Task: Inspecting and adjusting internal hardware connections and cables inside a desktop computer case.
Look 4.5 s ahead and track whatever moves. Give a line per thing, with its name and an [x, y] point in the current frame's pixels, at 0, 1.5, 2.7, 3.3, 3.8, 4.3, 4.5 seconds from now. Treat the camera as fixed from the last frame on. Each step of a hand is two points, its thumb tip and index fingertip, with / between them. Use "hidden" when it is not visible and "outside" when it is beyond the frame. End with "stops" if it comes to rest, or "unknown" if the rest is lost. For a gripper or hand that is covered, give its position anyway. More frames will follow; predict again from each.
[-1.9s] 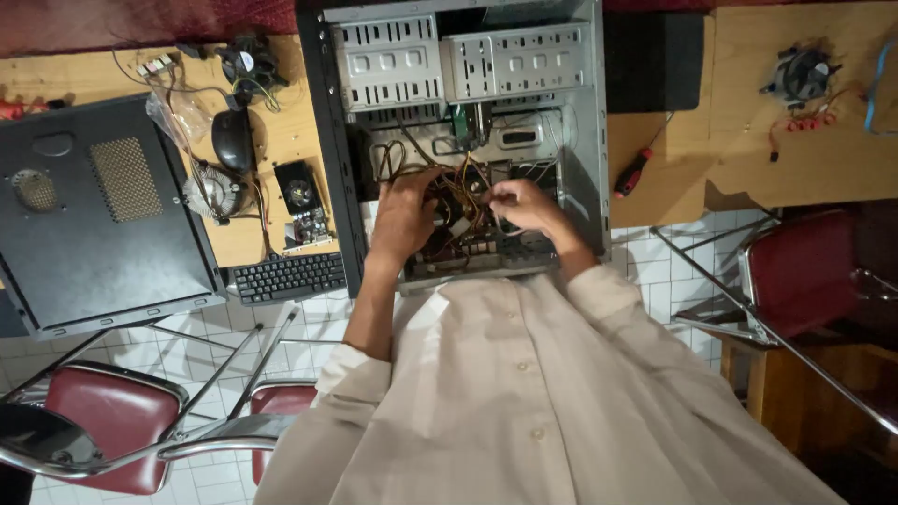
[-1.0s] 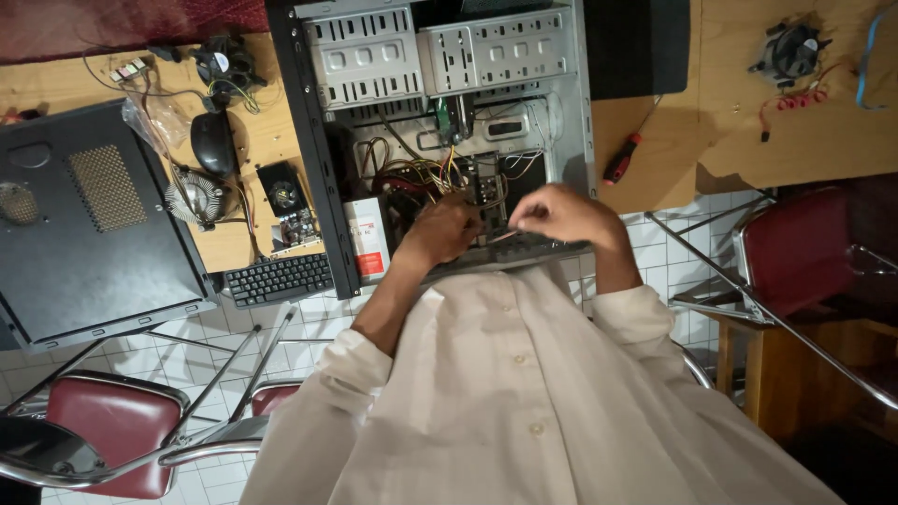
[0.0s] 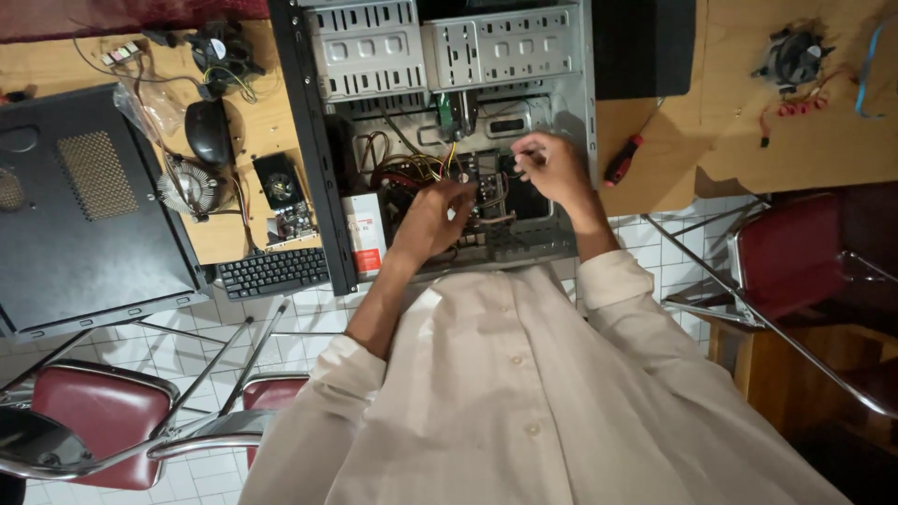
bundle of red, yellow and black power cables with white connectors: [452, 180] [431, 182] [438, 201] [472, 176] [522, 180] stops
left hand: [470, 203]/[478, 187] [386, 166]/[414, 126] [414, 178]/[422, 161] [423, 148]/[430, 146] [473, 217]/[486, 178] [480, 198]/[498, 167] [464, 185]/[486, 168]
right hand: [521, 158]/[516, 146] [451, 255]/[438, 226] [476, 239]/[462, 224] [534, 202]/[524, 180] [599, 202]/[591, 178] [644, 199]/[620, 192] [632, 212]/[622, 191]

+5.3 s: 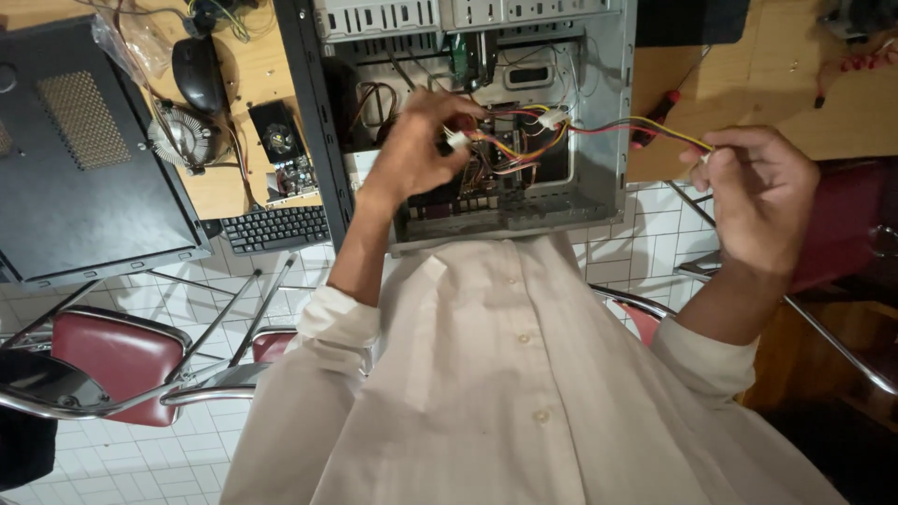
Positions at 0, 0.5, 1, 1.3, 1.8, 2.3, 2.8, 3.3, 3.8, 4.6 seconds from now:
bundle of red, yellow and black power cables with white connectors: [540, 129] [543, 143] [543, 158] [541, 161] [524, 149] [505, 140] [509, 153] [522, 137] [527, 145] [523, 159]
left hand: [463, 147]/[481, 111] [479, 211]/[487, 166] [465, 222]/[479, 180] [469, 207]/[484, 173] [469, 144]/[474, 136] [447, 119]/[448, 121] [466, 135]/[469, 131] [477, 141]/[487, 136] [490, 153]/[505, 150] [517, 162]/[528, 151]
right hand: [714, 144]/[706, 144] [682, 145]/[685, 137] [664, 164]/[664, 143] [626, 166]/[626, 136] [604, 186]/[599, 151] [582, 197]/[569, 176] [583, 190]/[578, 181] [583, 163]/[590, 148] [593, 171]/[589, 156] [558, 156]/[553, 161]

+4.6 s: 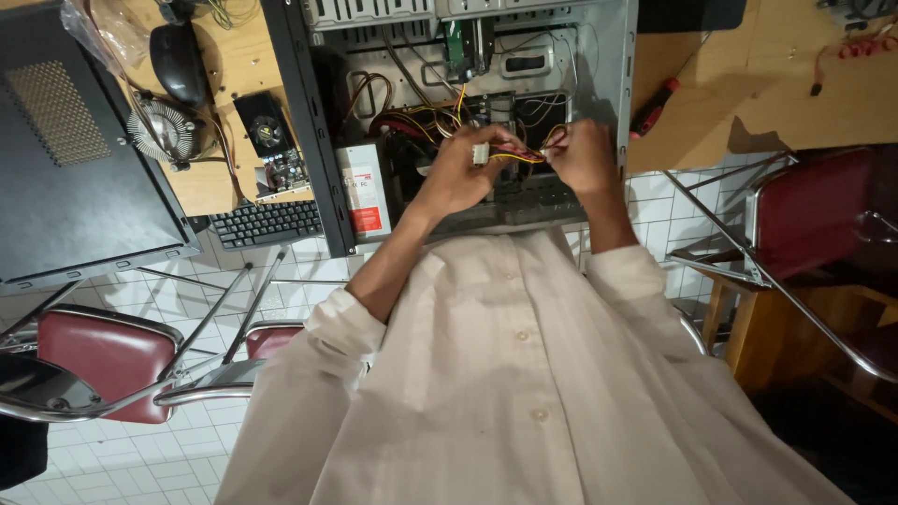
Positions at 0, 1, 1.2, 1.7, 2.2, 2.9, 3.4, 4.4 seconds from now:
bundle of red, yellow and black power cables with white connectors: [516, 151] [514, 153] [516, 154] [516, 155] [514, 154] [513, 156] [508, 124] [494, 151]
left hand: [511, 156]/[522, 145] [498, 155]/[517, 147] [498, 160]/[514, 152] [504, 159]/[521, 149] [504, 159]/[516, 135] [487, 155]/[497, 135] [493, 105]/[501, 101] [447, 212]/[463, 173]
right hand: [551, 147]/[546, 151] [525, 154]/[535, 150] [524, 154]/[536, 149] [524, 150]/[531, 153] [528, 157]/[529, 157] [552, 172]/[548, 153] [514, 148]/[516, 133] [530, 182]/[537, 175]

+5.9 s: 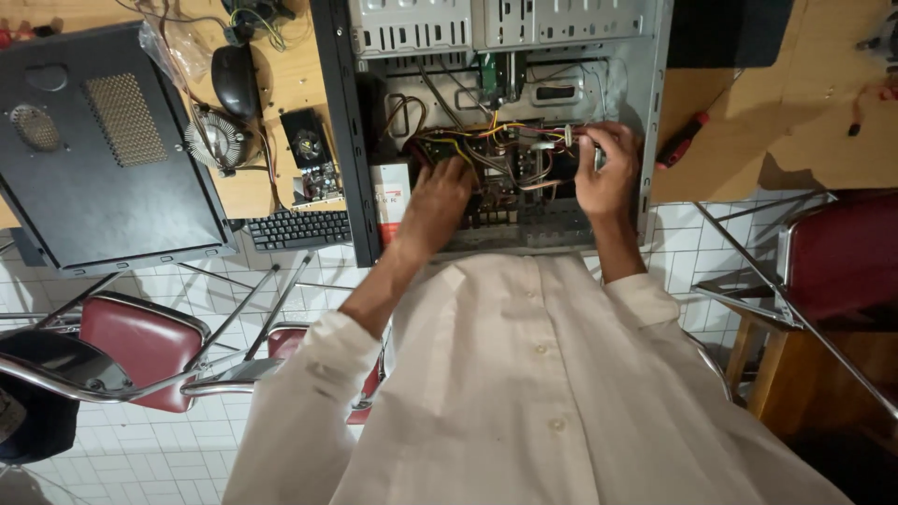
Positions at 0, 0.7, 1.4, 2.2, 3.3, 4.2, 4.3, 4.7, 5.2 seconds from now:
bundle of red, yellow and black power cables with white connectors: [519, 140] [506, 147] [520, 154] [503, 158] [510, 168] [528, 155] stops
left hand: [461, 197]/[471, 181] [467, 217]/[463, 188] [467, 199]/[468, 187] [464, 206]/[465, 187] [473, 177]/[493, 153] [538, 182]/[538, 165] [535, 181]/[533, 167] [529, 182]/[516, 162] [516, 179]/[520, 174]
right hand: [591, 135]/[582, 131] [503, 171]/[497, 165] [473, 204]/[471, 205] [533, 194]/[532, 175] [532, 190]/[539, 174] [550, 202]/[555, 195] [549, 197]/[552, 192] [550, 197]/[554, 194] [547, 195]/[553, 203]

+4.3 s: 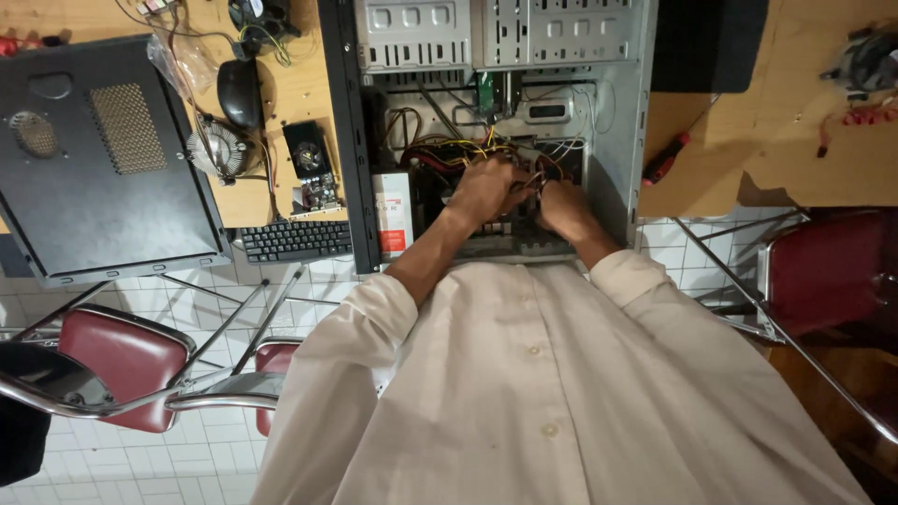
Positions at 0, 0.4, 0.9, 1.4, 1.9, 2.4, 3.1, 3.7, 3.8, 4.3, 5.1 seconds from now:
left hand: [527, 196]/[524, 182] [520, 197]/[508, 178] [509, 194]/[512, 190] [505, 190]/[509, 189] [526, 203]/[512, 190] [521, 201]/[510, 189] [529, 201]/[517, 189] [533, 192]/[526, 178] [535, 201]/[525, 179] [525, 180]/[522, 177] [524, 183]/[523, 174]

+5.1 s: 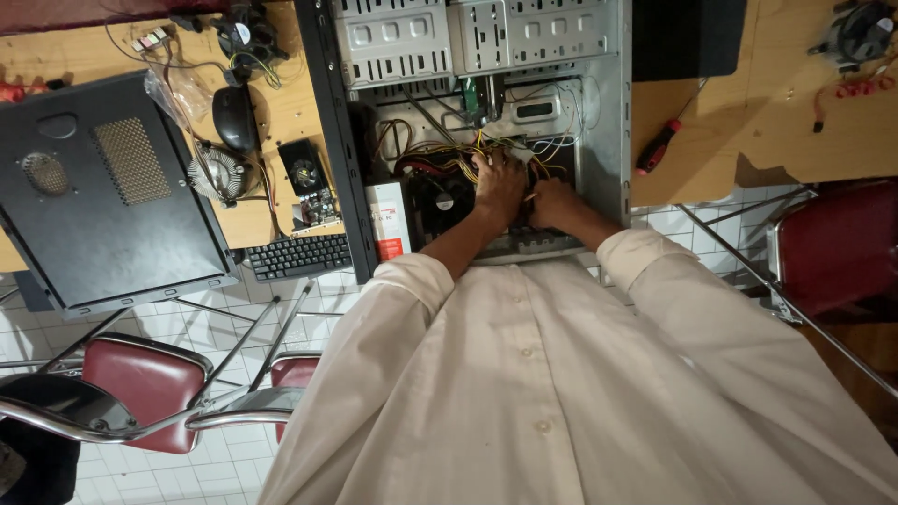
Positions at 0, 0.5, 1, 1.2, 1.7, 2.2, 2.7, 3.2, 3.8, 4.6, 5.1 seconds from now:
bundle of red, yellow and black power cables with white connectors: [516, 160] [514, 161] [516, 162] [515, 162] [520, 166] [523, 164] [499, 159] [488, 170] [494, 177] [504, 167] [515, 170]
left hand: [514, 181]/[513, 173] [514, 181]/[514, 177] [516, 179]/[514, 173] [519, 181]/[516, 174] [534, 189]/[516, 169] [511, 167]/[521, 156] [478, 158]/[482, 148] [467, 153]/[466, 145] [468, 184]/[473, 154] [488, 151]/[482, 141] [511, 190]/[504, 141]
right hand: [533, 216]/[538, 208] [522, 213]/[522, 203] [530, 218]/[530, 213] [530, 219]/[531, 216] [541, 212]/[556, 217] [552, 167]/[548, 162] [535, 189]/[541, 166] [554, 201]/[551, 189] [533, 173]/[537, 173] [531, 172]/[540, 156] [519, 174]/[522, 153]

